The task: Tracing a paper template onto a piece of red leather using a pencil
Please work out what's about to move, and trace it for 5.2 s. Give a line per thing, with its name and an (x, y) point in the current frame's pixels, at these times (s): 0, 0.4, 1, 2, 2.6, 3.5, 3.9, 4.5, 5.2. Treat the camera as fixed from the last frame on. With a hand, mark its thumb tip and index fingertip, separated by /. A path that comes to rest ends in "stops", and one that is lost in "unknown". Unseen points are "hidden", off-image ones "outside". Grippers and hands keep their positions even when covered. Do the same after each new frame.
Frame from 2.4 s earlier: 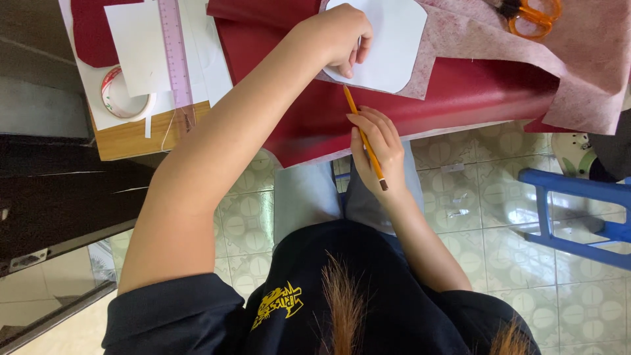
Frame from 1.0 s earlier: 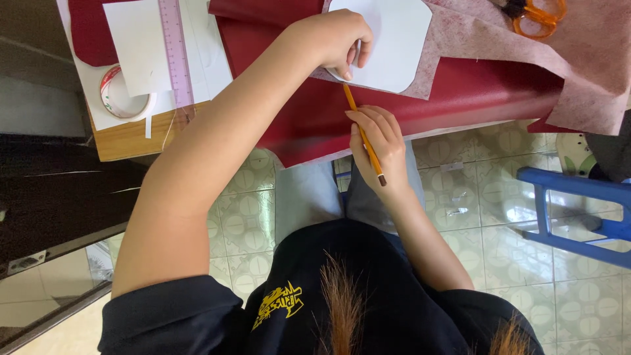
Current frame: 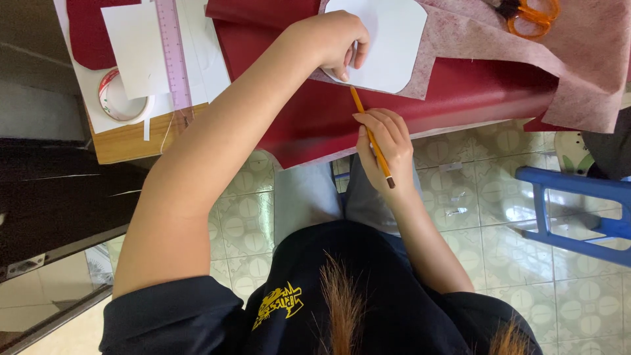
left hand: (341, 83)/(353, 70) (343, 85)/(353, 70) (342, 84)/(353, 70) (343, 85)/(354, 70) (359, 85)/(354, 71) (347, 86)/(353, 70) stops

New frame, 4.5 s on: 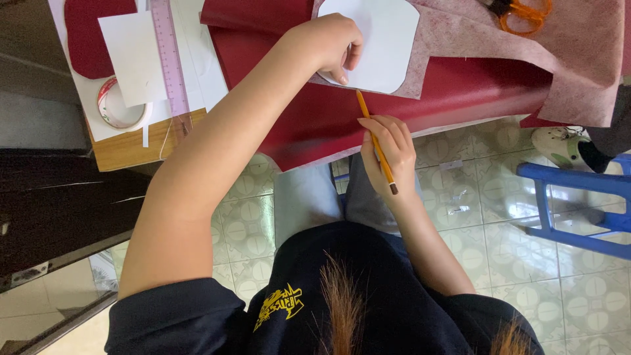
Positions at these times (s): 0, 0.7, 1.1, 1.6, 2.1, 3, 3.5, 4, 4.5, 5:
yellow pencil: (377, 141) (376, 141) (385, 143) (390, 144) (389, 149) (384, 146) (390, 148) (407, 154) stops
left hand: (340, 84)/(348, 70) (341, 86)/(348, 70) (341, 86)/(349, 70) (341, 86)/(349, 71) (363, 89)/(349, 66) (364, 89)/(349, 66) (363, 91)/(349, 66) (363, 90)/(349, 66) (381, 93)/(353, 60) (381, 93)/(352, 61)
right hand: (370, 131)/(362, 122) (370, 130)/(362, 121) (380, 131)/(369, 123) (384, 133)/(374, 124) (382, 138)/(375, 129) (378, 136)/(371, 125) (385, 136)/(376, 127) (402, 142)/(394, 133) stops

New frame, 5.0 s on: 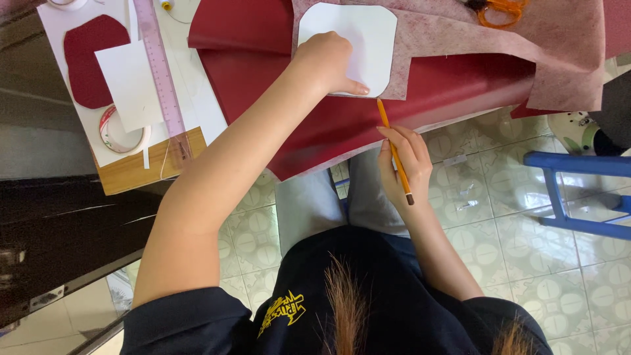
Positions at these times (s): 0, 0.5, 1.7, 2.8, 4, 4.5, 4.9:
yellow pencil: (394, 151) (388, 151) (355, 144) (358, 144) (393, 151) stops
right hand: (389, 140)/(382, 130) (383, 140)/(374, 131) (349, 136)/(340, 126) (350, 135)/(343, 125) (387, 141)/(377, 131) stops

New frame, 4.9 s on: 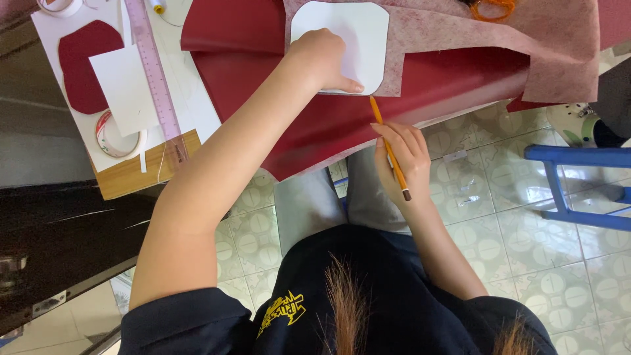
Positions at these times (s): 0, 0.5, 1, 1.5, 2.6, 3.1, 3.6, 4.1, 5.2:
yellow pencil: (389, 148) (373, 155) (385, 159) (355, 150) (356, 145) (370, 147) (381, 150) (413, 151) (365, 157)
right hand: (384, 135)/(374, 127) (364, 145)/(356, 136) (371, 141)/(370, 137) (346, 128)/(344, 132) (347, 124)/(344, 129) (361, 125)/(359, 129) (373, 127)/(369, 132) (403, 127)/(407, 126) (341, 141)/(349, 141)

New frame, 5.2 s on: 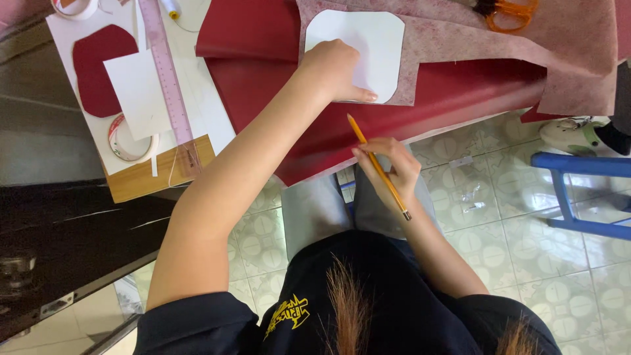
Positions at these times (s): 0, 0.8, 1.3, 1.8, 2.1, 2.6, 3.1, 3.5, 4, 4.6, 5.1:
yellow pencil: (379, 167) (382, 137) (379, 135) (377, 134) (375, 133) (392, 137) (378, 136) (383, 137) (387, 145) (382, 143) (391, 146)
right hand: (354, 149)/(363, 150) (358, 121)/(362, 121) (355, 120)/(356, 118) (354, 119)/(355, 119) (351, 119)/(352, 119) (368, 117)/(371, 118) (355, 119)/(356, 120) (360, 121)/(362, 124) (366, 121)/(369, 127) (362, 122)/(365, 128) (371, 122)/(374, 130)

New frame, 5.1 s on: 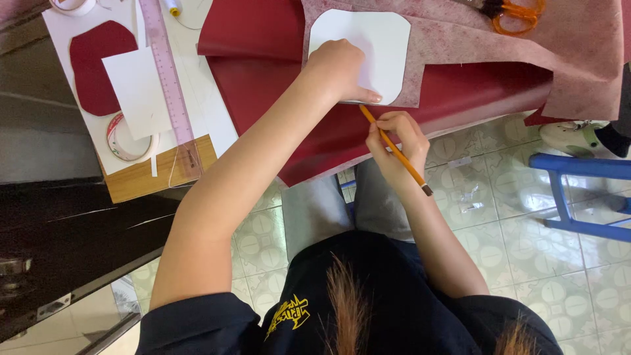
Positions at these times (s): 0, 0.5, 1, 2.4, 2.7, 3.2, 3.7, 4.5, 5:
yellow pencil: (395, 149) (393, 150) (397, 152) (438, 152) (453, 149) (459, 134) (480, 126) (463, 46) (387, 33)
left hand: (380, 103)/(350, 75) (381, 103)/(350, 76) (380, 104)/(351, 73) (377, 103)/(349, 75) (375, 103)/(347, 75) (375, 104)/(347, 73) (378, 102)/(341, 66) (384, 102)/(359, 55) (384, 98)/(359, 59)
right hand: (375, 125)/(379, 133) (373, 125)/(376, 131) (378, 128)/(382, 135) (424, 122)/(427, 124) (441, 121)/(447, 123) (471, 136)/(456, 112) (528, 123)/(467, 135) (495, 57)/(470, 53) (386, 66)/(380, 51)

